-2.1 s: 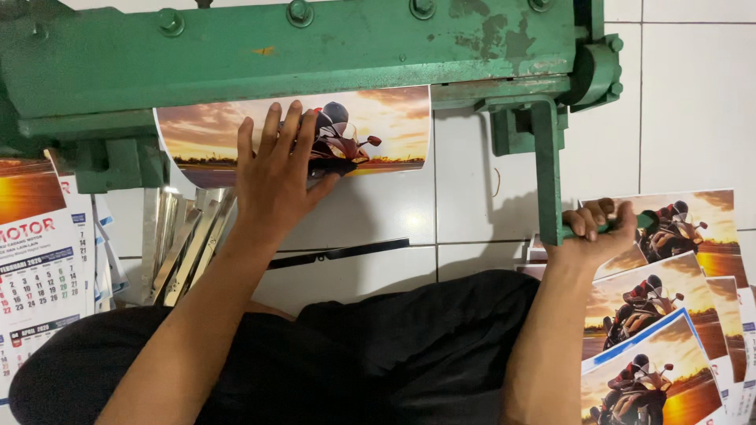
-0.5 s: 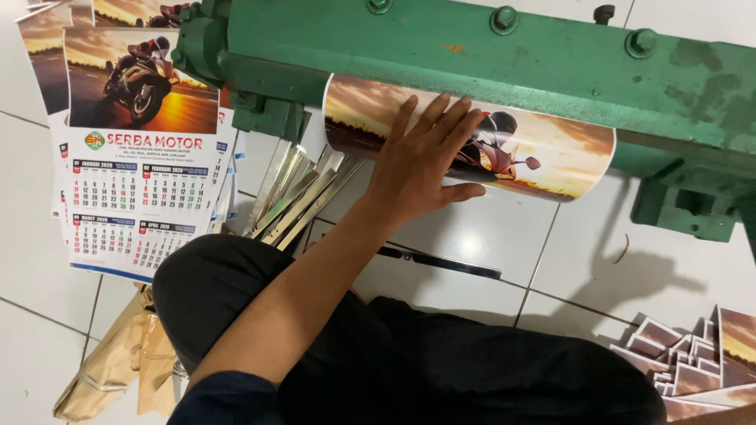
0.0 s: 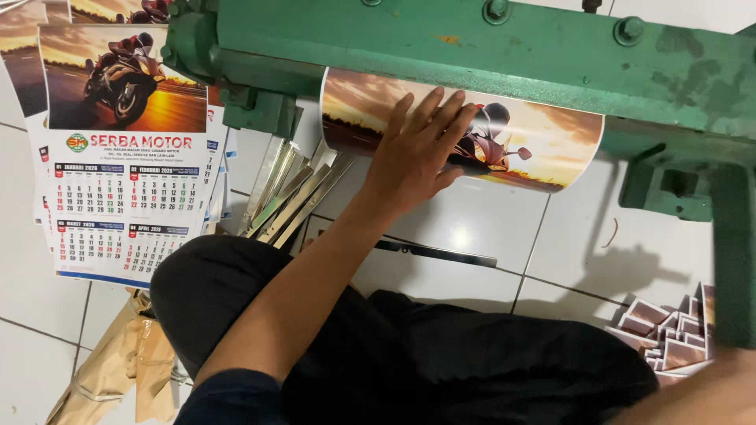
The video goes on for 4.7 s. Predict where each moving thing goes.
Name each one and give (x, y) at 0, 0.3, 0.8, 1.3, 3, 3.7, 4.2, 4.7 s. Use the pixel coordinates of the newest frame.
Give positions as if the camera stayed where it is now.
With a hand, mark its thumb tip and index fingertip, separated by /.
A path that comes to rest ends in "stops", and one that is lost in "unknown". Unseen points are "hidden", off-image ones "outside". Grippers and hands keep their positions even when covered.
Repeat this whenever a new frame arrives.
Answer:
motorcycle wall calendar: (458, 139) (456, 140) (469, 143) (509, 226) (207, 72) (112, 122) (159, 133) (220, 185)
left hand: (458, 176)/(475, 115) (453, 168)/(469, 122) (462, 182)/(476, 129) (377, 177)/(389, 173) unknown

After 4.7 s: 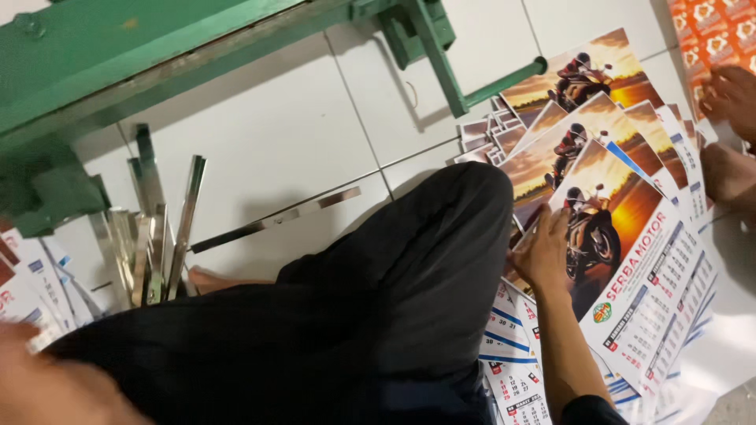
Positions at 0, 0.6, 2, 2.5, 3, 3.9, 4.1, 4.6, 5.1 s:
motorcycle wall calendar: (620, 272) (653, 253) (658, 248) (577, 227) (354, 167) (222, 121) (219, 102) (223, 104) (467, 142)
left hand: (33, 358)/(34, 332) (586, 300)/(582, 245) (569, 250)/(595, 226) unknown
right hand: (501, 254)/(551, 212) (587, 244)/(614, 219) (656, 219)/(697, 193) unknown

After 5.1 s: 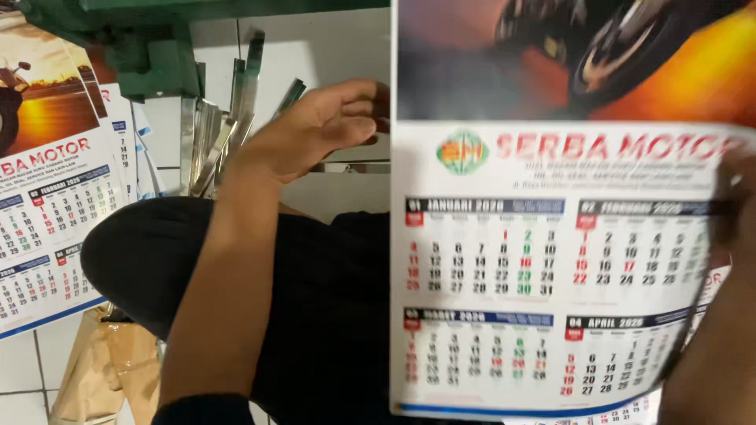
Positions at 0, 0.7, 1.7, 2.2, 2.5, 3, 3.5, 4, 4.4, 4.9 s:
motorcycle wall calendar: (567, 159) (534, 247) (534, 255) (533, 255) (533, 254) (535, 252) (553, 229) (472, 2) (427, 38) (432, 14)
thin metal binding strip: (354, 166) (349, 102) (323, 4) outside outside outside stops
left hand: (379, 128)/(393, 112) (331, 119)/(341, 126) (318, 14)/(310, 36) outside/(321, 20) outside/(332, 18) outside/(337, 28) (401, 77)/(416, 77) outside/(254, 0) (290, 72)/(287, 50) (284, 56)/(291, 59)
right hand: (707, 185)/(707, 200) (612, 259)/(618, 266) (597, 266)/(602, 259) (594, 269)/(602, 258) (592, 267)/(603, 255) (595, 270)/(603, 258) (642, 258)/(656, 240) (620, 81)/(651, 60) (525, 105)/(551, 72) (587, 60)/(600, 45)

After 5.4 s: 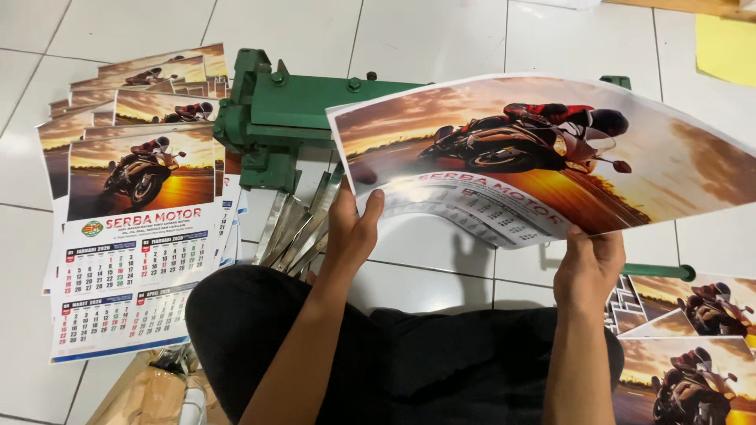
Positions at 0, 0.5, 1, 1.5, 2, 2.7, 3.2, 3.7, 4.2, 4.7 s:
motorcycle wall calendar: (478, 183) (482, 177) (473, 171) (479, 236) (442, 315) (431, 273) (425, 264) (424, 256) (424, 252) (422, 248)
left hand: (378, 198)/(378, 181) (375, 183)/(374, 178) (381, 183)/(371, 161) (352, 234)/(361, 224) (342, 235)/(348, 229) (341, 176)/(343, 178) (339, 172)/(340, 171) (335, 175)/(329, 153) (335, 171)/(328, 149) (338, 166)/(333, 143)
right hand: (575, 235)/(588, 209) (592, 218)/(597, 200) (567, 217)/(578, 199) (610, 249)/(615, 228) (532, 315)/(532, 291) (528, 204)/(526, 195) (526, 196)/(532, 179) (520, 195)/(525, 170) (519, 191)/(523, 166) (521, 188)/(510, 167)

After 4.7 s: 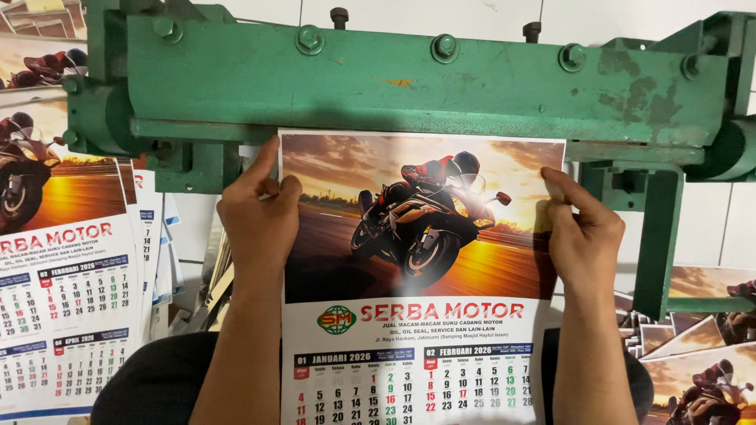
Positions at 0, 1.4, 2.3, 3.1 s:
motorcycle wall calendar: (419, 319) (391, 314) (384, 308) (397, 303)
left hand: (288, 189)/(277, 147) (293, 183)/(280, 144) (298, 180)/(291, 136) (293, 176)/(289, 138)
right hand: (563, 215)/(550, 180) (347, 198)/(322, 150) (320, 206)/(301, 140) (499, 181)/(527, 154)

